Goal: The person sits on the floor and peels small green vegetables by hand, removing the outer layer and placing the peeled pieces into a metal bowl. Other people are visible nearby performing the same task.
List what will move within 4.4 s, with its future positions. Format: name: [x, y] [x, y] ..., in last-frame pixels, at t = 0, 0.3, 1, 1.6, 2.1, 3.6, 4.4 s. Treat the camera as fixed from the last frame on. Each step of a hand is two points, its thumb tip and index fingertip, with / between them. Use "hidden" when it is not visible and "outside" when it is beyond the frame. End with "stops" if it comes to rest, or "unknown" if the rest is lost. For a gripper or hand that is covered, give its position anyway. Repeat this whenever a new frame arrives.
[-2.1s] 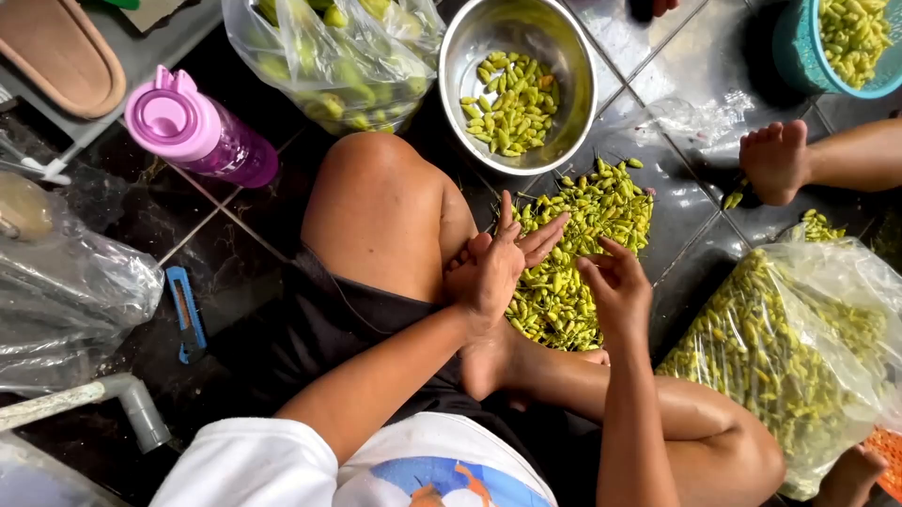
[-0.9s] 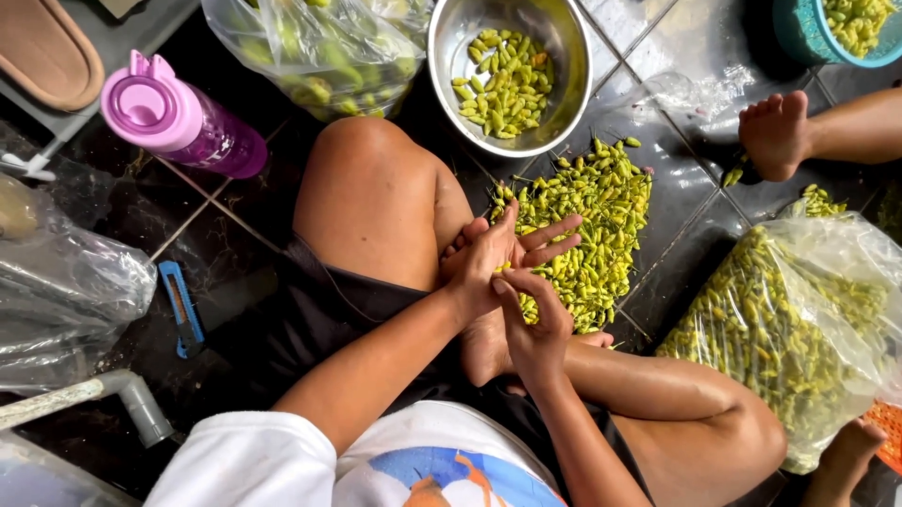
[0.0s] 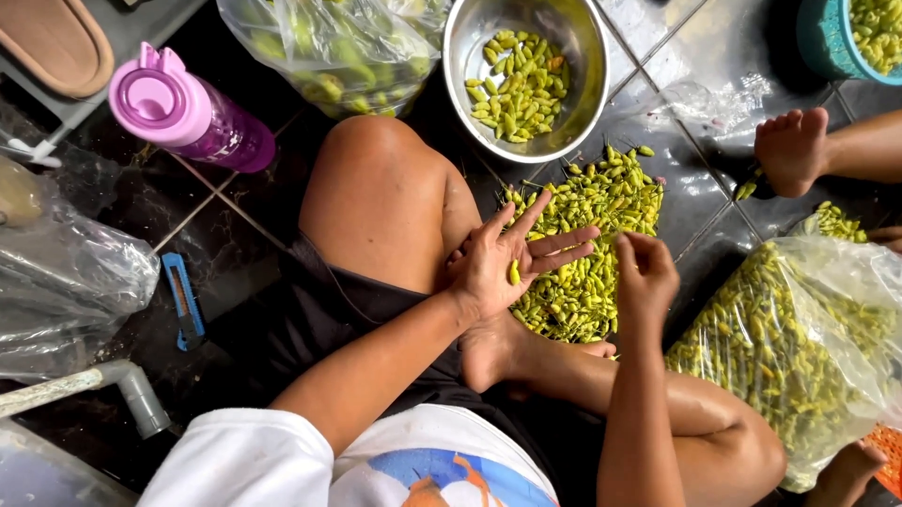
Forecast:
small green chili: [607, 239] [538, 277] [521, 276] stops
left hand: [508, 204]/[548, 189] [516, 208]/[553, 194] [526, 213]/[556, 202] [506, 204]/[544, 188] [510, 205]/[543, 192] stops
right hand: [618, 238]/[623, 237] [548, 289]/[558, 279] [505, 301]/[500, 303] [601, 265]/[600, 250] [634, 253]/[638, 245] [544, 311]/[544, 309] [590, 284]/[599, 281]

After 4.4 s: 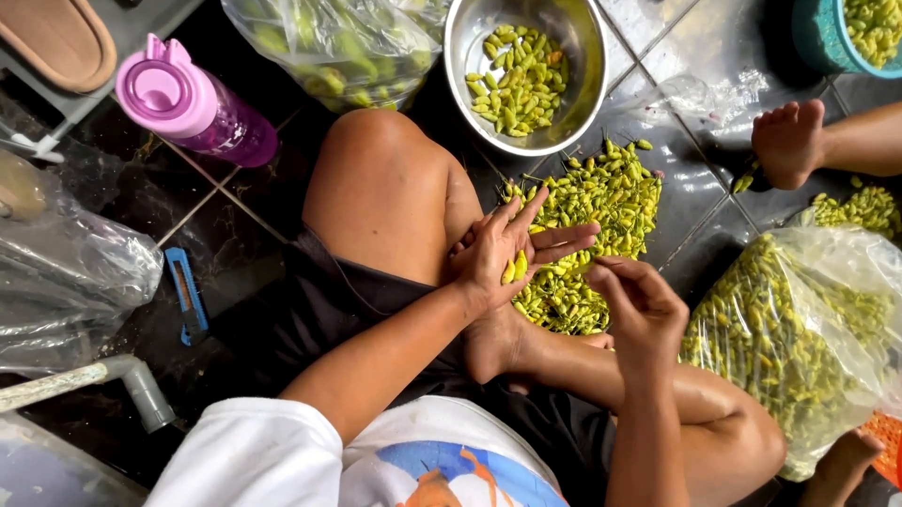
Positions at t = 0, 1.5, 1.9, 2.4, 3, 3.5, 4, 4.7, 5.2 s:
small green chili: [523, 261] [529, 271] [535, 281] hidden hidden hidden hidden hidden hidden
small green chili: hidden hidden hidden hidden hidden hidden [538, 265] [529, 283] [513, 261]
left hand: [515, 197]/[545, 187] [525, 201]/[544, 197] [530, 203]/[541, 186] [609, 302]/[615, 228] [552, 230]/[527, 156] [549, 213]/[525, 151] [536, 207]/[517, 157] [548, 214]/[546, 195] [524, 187]/[576, 179]
right hand: [589, 272]/[598, 269] [503, 302]/[497, 284] [607, 267]/[575, 242] [547, 255]/[540, 251] [675, 102]/[616, 86] [537, 241]/[543, 234] [534, 278]/[529, 265] [519, 299]/[533, 304] [632, 253]/[627, 240]

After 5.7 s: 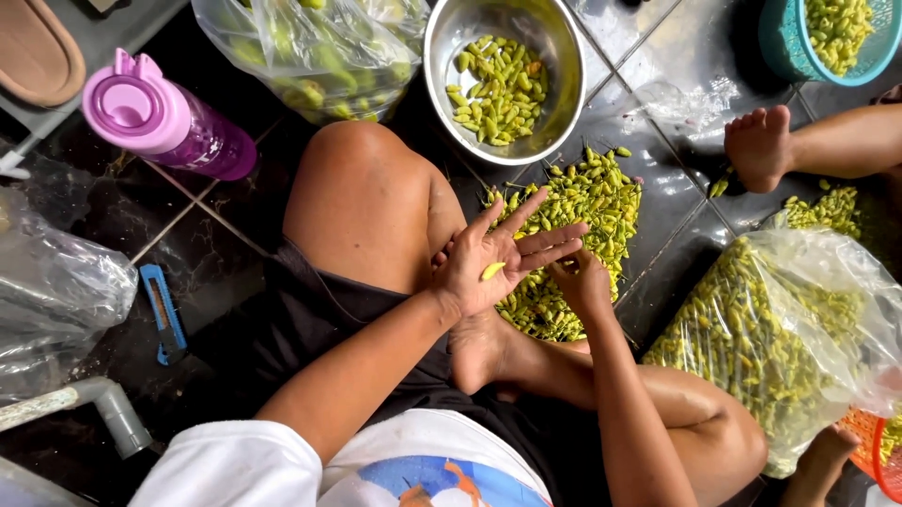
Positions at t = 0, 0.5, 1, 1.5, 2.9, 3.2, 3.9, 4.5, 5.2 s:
small green chili: hidden hidden hidden hidden hidden [553, 257] [501, 277] [477, 280] hidden
left hand: [494, 197]/[544, 185] [497, 202]/[544, 186] [500, 214]/[538, 201] [502, 214]/[540, 208] [476, 205]/[470, 173] [492, 211]/[489, 177] [503, 224]/[510, 207] [501, 219]/[521, 210] [488, 224]/[515, 212]
right hand: [547, 262]/[557, 255] [588, 289]/[584, 279] [494, 275]/[493, 275] [493, 282]/[492, 283] [537, 223]/[545, 206] [545, 262]/[547, 248] [509, 288]/[514, 278] [476, 301]/[477, 297] [475, 301]/[479, 282]

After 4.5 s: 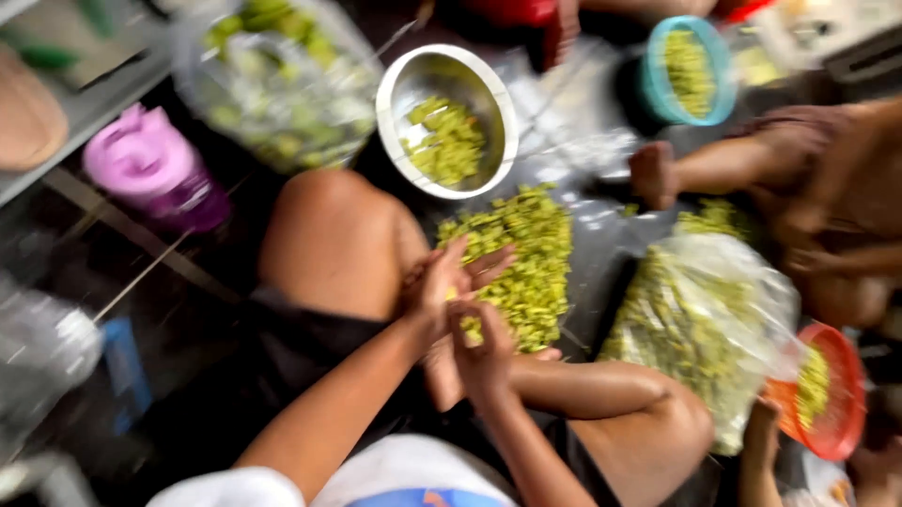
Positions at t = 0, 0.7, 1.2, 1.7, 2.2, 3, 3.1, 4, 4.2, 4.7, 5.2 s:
small green chili: hidden hidden hidden hidden hidden [466, 290] [465, 290] [473, 295] [492, 248] hidden hidden
left hand: [466, 241]/[482, 233] [457, 241]/[477, 233] [446, 235]/[447, 218] [443, 238]/[444, 218] [466, 242]/[463, 220] [464, 233]/[476, 223] [462, 232]/[476, 223] [457, 229]/[489, 225] [452, 227]/[472, 228] [459, 231]/[462, 224] [465, 235]/[465, 225]
right hand: [455, 309]/[456, 304] [455, 306]/[456, 288] [504, 297]/[504, 277] [511, 251]/[509, 241] [491, 258]/[499, 256] [481, 299]/[480, 299] [476, 300]/[479, 300] [475, 305]/[476, 288] [505, 266]/[506, 247] [523, 283]/[521, 266] [532, 299]/[533, 283]

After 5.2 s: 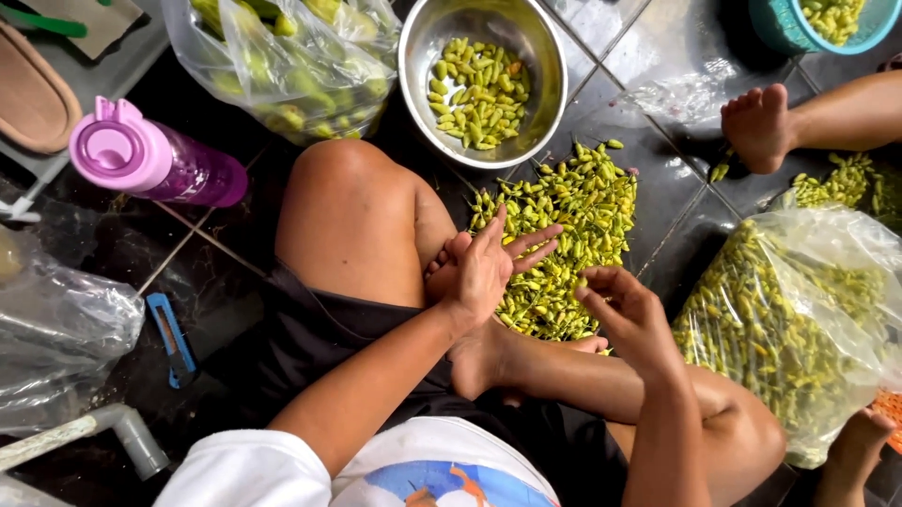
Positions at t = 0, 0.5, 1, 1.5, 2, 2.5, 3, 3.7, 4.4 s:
small green chili: [581, 284] [497, 281] [484, 276] stops
small green chili: hidden hidden hidden hidden [520, 278] [498, 287] [496, 282] [501, 281] [495, 286]
small green chili: hidden hidden hidden hidden hidden hidden hidden [520, 271] [500, 280]
left hand: [495, 217]/[500, 200] [491, 216]/[501, 209] [480, 212]/[512, 205] [473, 210]/[517, 196] [484, 214]/[528, 202] [487, 216]/[534, 206] [479, 211]/[526, 199] [481, 209]/[529, 197] [488, 217]/[526, 203]
right hand: [572, 293]/[576, 272] [504, 295]/[505, 292] [547, 277]/[551, 269] [577, 259]/[587, 256] [534, 285]/[537, 291] [496, 304]/[502, 306] [581, 244]/[575, 236] [535, 285]/[534, 273] [489, 309]/[489, 308]

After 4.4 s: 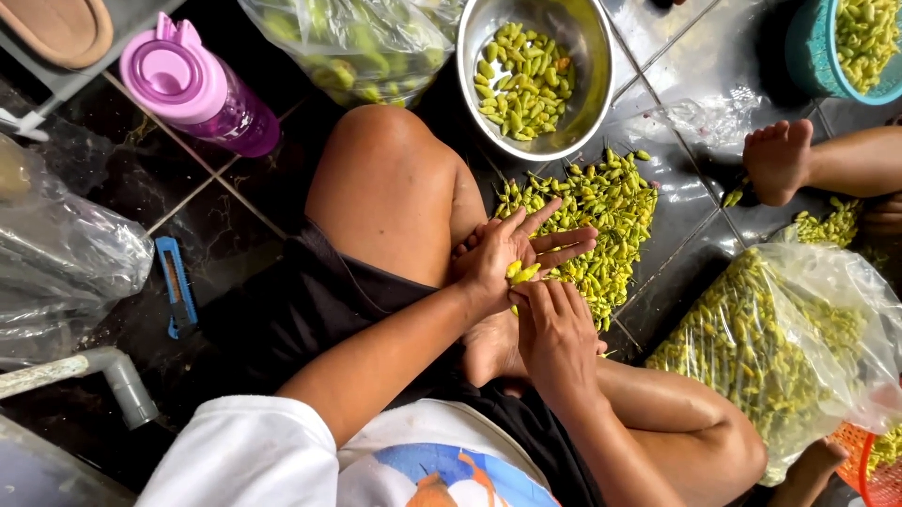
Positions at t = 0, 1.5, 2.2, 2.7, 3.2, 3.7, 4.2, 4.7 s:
small green chili: [513, 269] [512, 273] [509, 250] [508, 249] [511, 250] [511, 248] [502, 241] [505, 240]
small green chili: [520, 276] [521, 280] [508, 263] [508, 262] [510, 263] [511, 262] [501, 254] [504, 254]
small green chili: [530, 270] [527, 271] [516, 266] [517, 265] [519, 264] [521, 264] [511, 255] [514, 256]
small green chili: hidden [536, 279] [522, 266] [524, 272] [525, 271] [526, 273] [518, 265] [520, 266]
right hand: [517, 298]/[517, 297] [545, 292]/[551, 283] [528, 285]/[530, 288] [528, 288]/[530, 294] [527, 294]/[528, 294] [583, 284]/[581, 265] [571, 227]/[570, 211] [561, 255]/[573, 245]

